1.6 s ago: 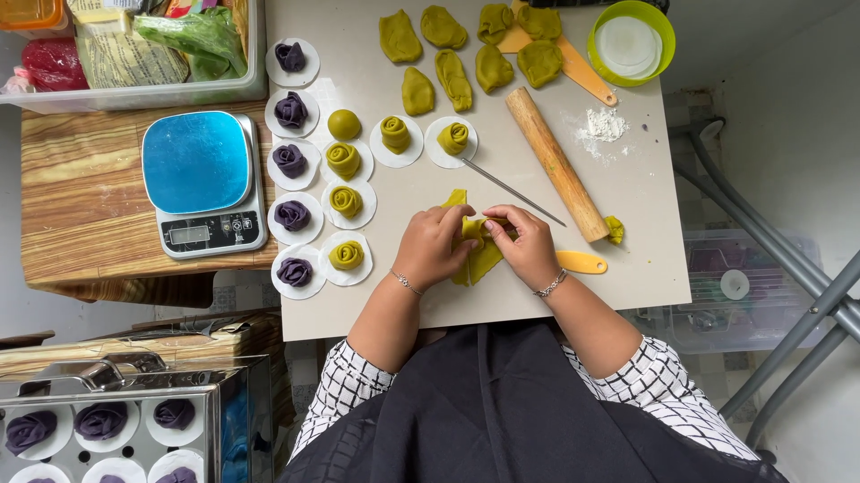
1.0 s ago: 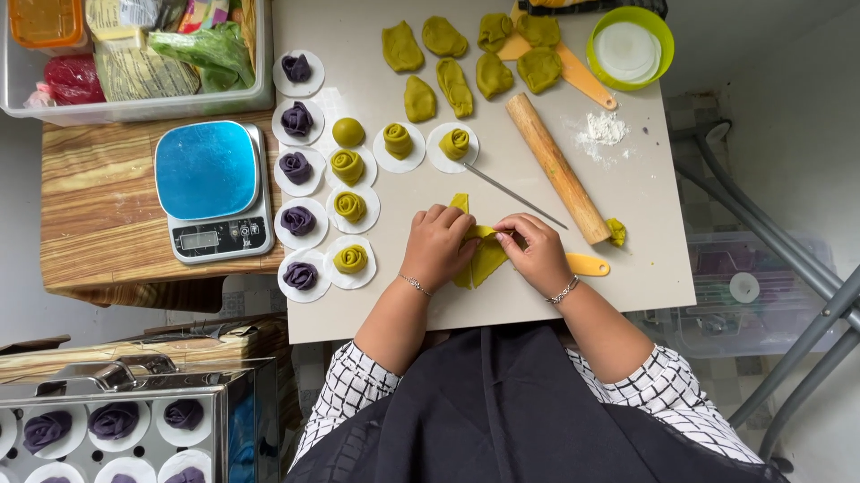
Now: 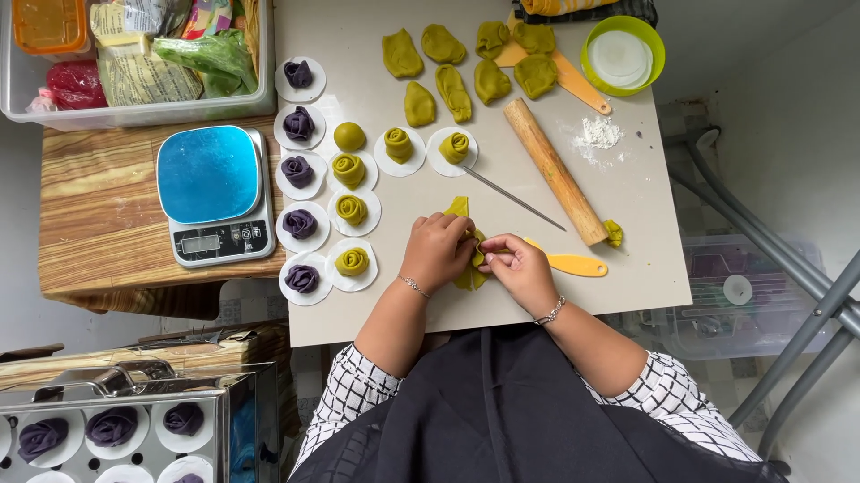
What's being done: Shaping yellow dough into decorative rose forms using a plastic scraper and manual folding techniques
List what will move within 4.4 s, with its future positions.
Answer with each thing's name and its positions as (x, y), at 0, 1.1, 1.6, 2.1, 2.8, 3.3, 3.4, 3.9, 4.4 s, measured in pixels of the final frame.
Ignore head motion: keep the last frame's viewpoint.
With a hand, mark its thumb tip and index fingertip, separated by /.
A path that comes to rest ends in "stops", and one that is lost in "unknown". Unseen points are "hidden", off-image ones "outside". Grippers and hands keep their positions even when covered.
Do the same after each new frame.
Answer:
left hand: (471, 242)/(469, 234) (469, 240)/(463, 243) (474, 251)/(468, 235) (464, 241)/(464, 231) (458, 226)/(461, 214) (462, 227)/(471, 215) (461, 225)/(469, 216) (471, 245)/(472, 218) (473, 242)/(476, 216)
right hand: (491, 257)/(484, 244) (481, 238)/(481, 231) (478, 244)/(475, 228) (475, 243)/(471, 226) (475, 247)/(474, 229) (492, 232)/(475, 212) (494, 232)/(473, 212) (490, 232)/(478, 228) (495, 235)/(480, 228)

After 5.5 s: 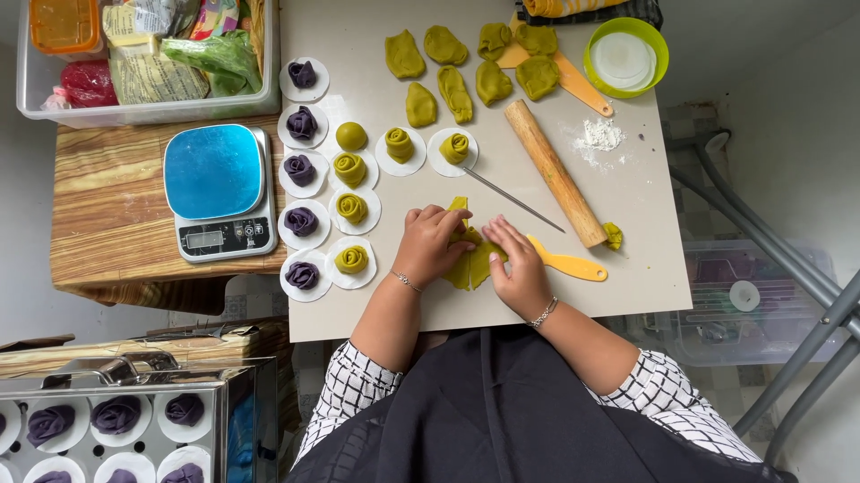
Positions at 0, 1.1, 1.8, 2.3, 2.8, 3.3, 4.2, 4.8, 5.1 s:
left hand: (470, 244)/(468, 219) (462, 237)/(460, 231) (470, 247)/(463, 230) (469, 248)/(463, 222) (465, 247)/(464, 221) (466, 244)/(465, 226) (461, 227)/(464, 226) (462, 234)/(460, 230) (466, 240)/(462, 232)
right hand: (495, 254)/(489, 224) (485, 240)/(487, 228) (480, 239)/(482, 232) (483, 238)/(482, 231) (478, 241)/(482, 232) (479, 242)/(481, 235) (489, 231)/(484, 221) (550, 255)/(556, 250) (563, 267)/(573, 257)

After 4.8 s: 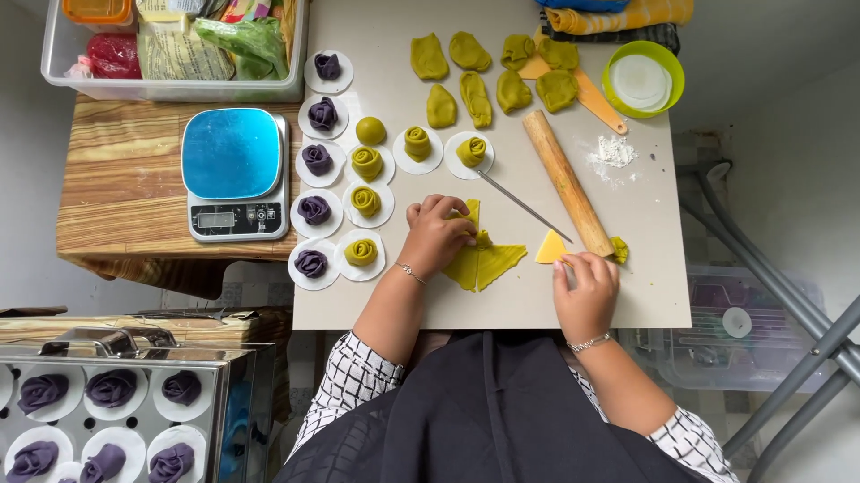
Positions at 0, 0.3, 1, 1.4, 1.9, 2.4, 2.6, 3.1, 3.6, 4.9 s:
orange plastic scraper: (564, 256) (570, 259) (567, 255) (578, 268) (571, 270) (512, 168) (506, 169) (494, 168) (477, 179) (458, 192)
left hand: (473, 236)/(472, 232) (476, 242)/(473, 233) (445, 215)/(452, 205) (448, 220)/(460, 209) (461, 282)/(447, 248) (463, 279)/(446, 242) (463, 277)/(446, 239) (462, 273)/(445, 237) (457, 270)/(442, 239) (437, 259)/(428, 232)
right hand: (558, 264)/(564, 259) (569, 276)/(580, 267) (570, 261)/(573, 255) (593, 289)/(606, 281) (594, 277)/(598, 272) (536, 132)/(538, 136) (523, 135)/(527, 141) (506, 136)/(511, 140) (484, 148)/(491, 154) (456, 169)/(461, 173)

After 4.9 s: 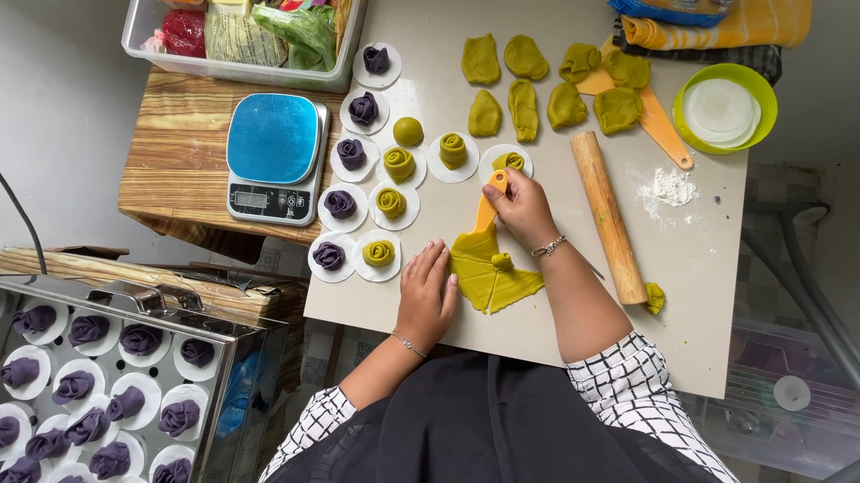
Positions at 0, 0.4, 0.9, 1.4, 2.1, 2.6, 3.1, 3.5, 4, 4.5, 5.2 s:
orange plastic scraper: (485, 212) (489, 216) (496, 216) (554, 252) (563, 257) stops
left hand: (452, 278)/(448, 248) (465, 259)/(459, 246) (466, 258)/(464, 261) (479, 252)/(457, 233) (478, 255)/(469, 232) (486, 262)/(482, 241) (488, 254)/(482, 234) (484, 258)/(480, 241) (483, 259)/(480, 242) (486, 270)/(472, 242) (485, 276)/(472, 248)
right hand: (489, 186)/(494, 190) (490, 194)/(493, 198) (504, 198)/(503, 200) (542, 221)/(537, 209) (503, 236)/(493, 236) (512, 253)/(505, 253) (503, 259)/(498, 249) (511, 247)/(505, 238) (514, 246)/(510, 240) (518, 269)/(512, 260) (508, 282)/(506, 283)

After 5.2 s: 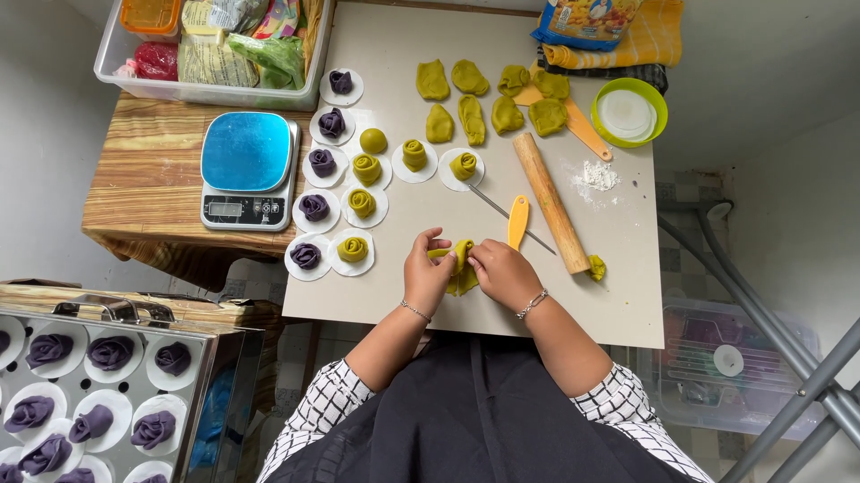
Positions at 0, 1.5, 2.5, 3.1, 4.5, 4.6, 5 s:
left hand: (452, 256)/(439, 232) (469, 256)/(464, 234) (464, 251)/(462, 240) stops
right hand: (473, 259)/(472, 262) (479, 254)/(481, 252) (472, 259)/(471, 229) (466, 257)/(465, 227) (467, 259)/(472, 233) stops

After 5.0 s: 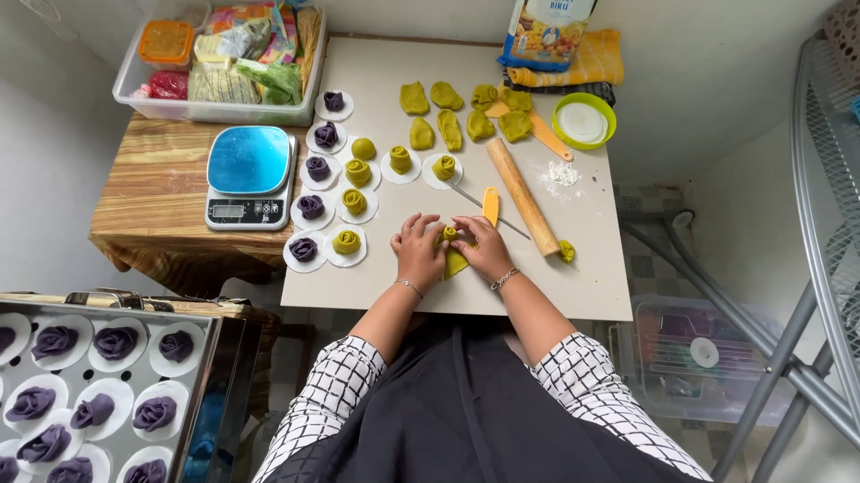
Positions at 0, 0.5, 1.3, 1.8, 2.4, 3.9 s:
right hand: (452, 244)/(452, 221) (455, 239)/(456, 219) (475, 222)/(468, 216) (454, 235)/(453, 221) stops

